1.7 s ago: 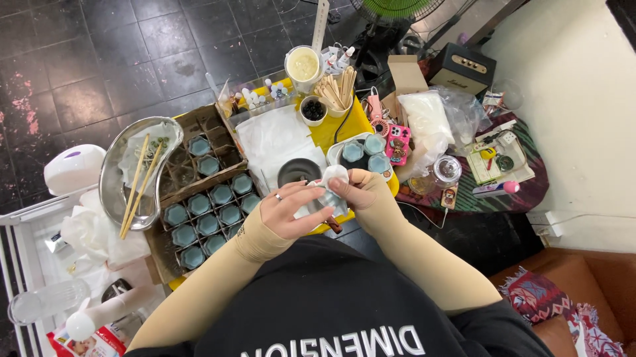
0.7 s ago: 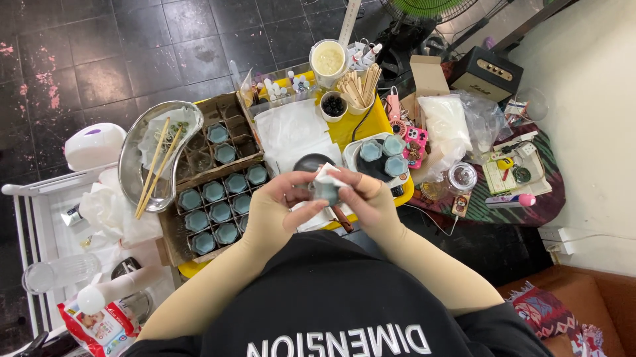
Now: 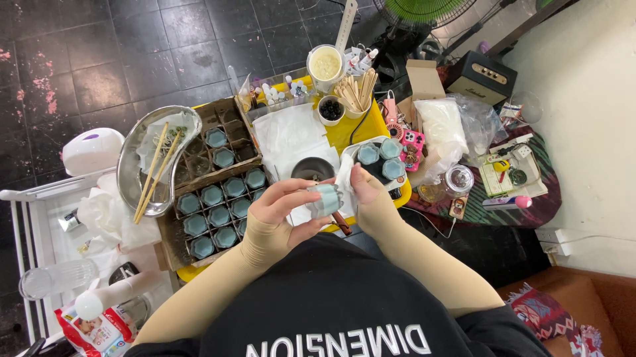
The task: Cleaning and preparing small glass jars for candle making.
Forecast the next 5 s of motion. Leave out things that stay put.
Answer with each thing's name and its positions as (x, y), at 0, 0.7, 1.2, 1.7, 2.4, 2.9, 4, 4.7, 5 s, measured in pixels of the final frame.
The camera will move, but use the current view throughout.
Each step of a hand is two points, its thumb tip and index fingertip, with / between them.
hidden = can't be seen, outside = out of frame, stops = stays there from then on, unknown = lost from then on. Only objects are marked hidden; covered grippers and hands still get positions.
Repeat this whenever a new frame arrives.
white tissue: (345, 178) (334, 184) (328, 193) (321, 191) (352, 184) (361, 189) (363, 199) stops
hexagonal glass jar with blue wax: (324, 199) (322, 203) (314, 198) (304, 191) (294, 156) hidden (267, 126) stops
left hand: (324, 222)/(317, 195) (322, 225)/(316, 197) (321, 221)/(327, 201) (314, 195)/(314, 176) (300, 171)/(293, 135) (273, 137)/(264, 117) (205, 122)/(192, 109) (206, 131)/(198, 122) (229, 116)/(220, 116)
right hand: (355, 167)/(331, 175) (341, 194)/(332, 189) (329, 196)/(317, 181) (323, 208)/(320, 187) (366, 172)/(349, 180) (375, 177)/(357, 185) (376, 185)/(357, 190) stops

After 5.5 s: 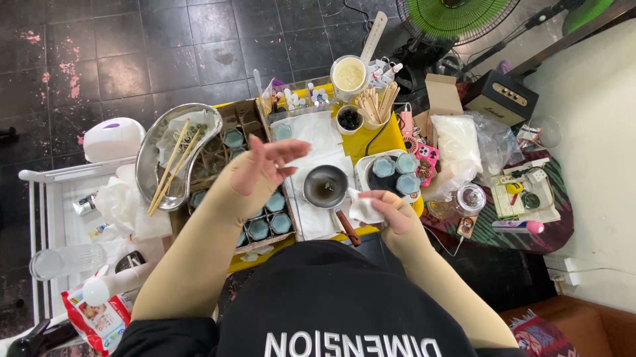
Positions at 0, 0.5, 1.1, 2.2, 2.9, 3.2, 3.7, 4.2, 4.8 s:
white tissue: (364, 207) (350, 219) (344, 223) hidden (377, 230) (384, 237) (393, 238) (407, 247) (406, 246)
hexagonal glass jar with blue wax: (282, 132) (282, 132) (282, 132) (282, 132) (277, 129) (298, 141) (337, 164) (384, 186) (382, 188)
left hand: (251, 139)/(301, 148) (318, 182)/(341, 179) (309, 187)/(330, 184) (310, 191)/(307, 173) (283, 146)/(273, 123) (280, 146)/(272, 124) (338, 190)/(338, 155) (371, 203)/(385, 181) (370, 205)/(393, 175)
right hand: (377, 199)/(361, 195) (346, 214)/(343, 183) (333, 218)/(330, 188) (353, 206)/(344, 199) (373, 217)/(362, 206) (382, 223)/(370, 211) (393, 225)/(383, 212) (408, 234)/(397, 222) (407, 231)/(396, 221)

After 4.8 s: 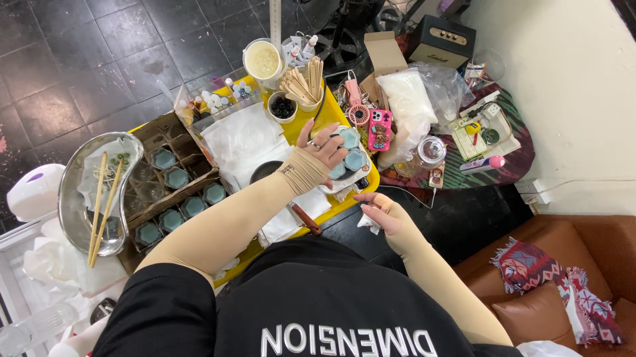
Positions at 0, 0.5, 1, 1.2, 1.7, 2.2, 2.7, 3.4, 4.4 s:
white tissue: (369, 221) (333, 203) (310, 204) (315, 201) (317, 200) (316, 196) (320, 198) (303, 209) (293, 188)
hexagonal glass jar with blue wax: (164, 159) (164, 159) hidden hidden hidden hidden (166, 145) (194, 197) (283, 215)
left hand: (328, 189)/(342, 153) (234, 188)/(228, 184) (182, 158)/(167, 146) (179, 155)/(158, 140) (126, 127)/(141, 117) (150, 141)/(132, 119) (182, 161)/(134, 125) (155, 193)/(222, 182) (293, 227)/(279, 202)
right hand: (365, 207)/(355, 198) (326, 217)/(318, 193) (307, 213)/(300, 198) (311, 210)/(304, 194) (313, 209)/(307, 192) (311, 204)/(306, 188) (315, 207)/(310, 191) (300, 211)/(289, 198) (306, 184)/(282, 178)

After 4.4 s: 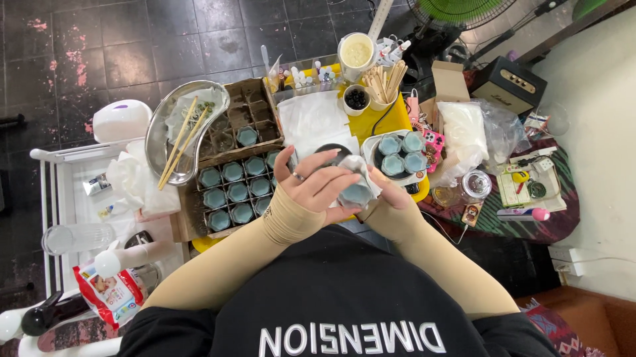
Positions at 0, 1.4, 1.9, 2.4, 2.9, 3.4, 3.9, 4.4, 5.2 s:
white tissue: (360, 173) (356, 169) (349, 177) (376, 161) (349, 186) (345, 186) (348, 180) (355, 175) (367, 220)
hexagonal glass jar with blue wax: (354, 191) (355, 190) (342, 185) (333, 177) (332, 182) (334, 190) (332, 175) (336, 172) (302, 113)
left hand: (357, 207)/(355, 178) (354, 209)/(346, 178) (342, 179)/(343, 175) (320, 166)/(349, 172) (320, 175)/(341, 180) (331, 196)/(334, 190) (337, 192)/(322, 173) (344, 190)/(324, 164) (304, 127)/(298, 103)
right hand: (375, 172)/(350, 162) (356, 177)/(347, 169) (345, 193)/(348, 166) (384, 164)/(375, 146) (355, 193)/(341, 169) (352, 179)/(341, 173) (346, 188)/(342, 164) (349, 181)/(342, 175) (382, 208)/(366, 203)

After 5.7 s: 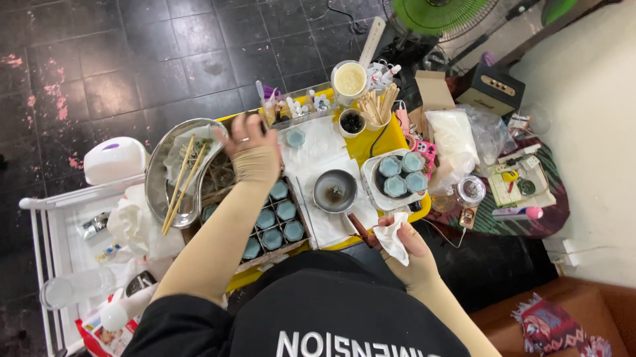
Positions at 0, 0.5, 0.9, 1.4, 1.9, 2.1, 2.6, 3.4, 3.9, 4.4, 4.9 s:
white tissue: (393, 238) (369, 226) (375, 228) (379, 225) (346, 222) (333, 223) (334, 218) (350, 230) (345, 216) (351, 188) (345, 197)
hexagonal glass jar with blue wax: (249, 176) (249, 176) (246, 168) (236, 167) (273, 209) (296, 222) (317, 212) (324, 222) (323, 222) (323, 193) (334, 202)
left hand: (281, 151)/(271, 140) (253, 176)/(233, 173) (255, 177)/(225, 165) (250, 178)/(218, 169) (265, 216)/(268, 198) (281, 222)/(299, 203) (315, 231)/(304, 207) (306, 223)/(328, 207) (305, 232)/(318, 207) (316, 197)/(316, 183) (339, 215)/(334, 194)
right hand: (405, 223)/(389, 219) (374, 210)/(360, 206) (377, 212)/(365, 207) (382, 212)/(369, 203) (350, 223)/(337, 199) (333, 205)/(322, 204) (351, 201)/(323, 192) (353, 229)/(350, 231) (355, 209)/(344, 199) (361, 183)/(352, 177) (346, 193)/(342, 191)

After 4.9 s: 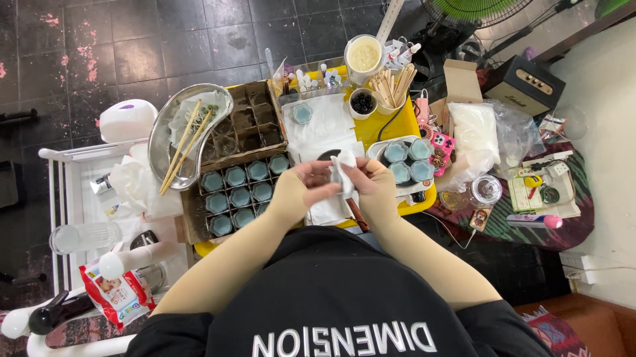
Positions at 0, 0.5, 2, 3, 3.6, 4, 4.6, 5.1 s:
white tissue: (346, 172) (364, 186) (347, 195) (346, 191) (358, 187) (364, 192) (352, 185) (369, 174)
hexagonal glass jar with blue wax: (334, 175) (345, 174) (323, 109) stops
hexagonal glass jar with blue wax: (278, 164) (278, 164) (278, 161) (297, 176) (346, 188) (352, 204) (334, 180) (320, 197)
left hand: (337, 188)/(335, 166) (350, 184)/(354, 156) (286, 173)/(266, 158) (279, 177)/(303, 170) (336, 204)/(339, 172) (339, 218)/(350, 187) (333, 195)/(332, 167) (301, 201)/(324, 176)
right hand: (347, 167)/(344, 165) (368, 169)/(355, 183) (353, 189)/(346, 196) (356, 180)/(336, 185) (363, 185)/(347, 180) (370, 182)/(357, 187) (358, 196)/(358, 188) (387, 177)/(372, 185)

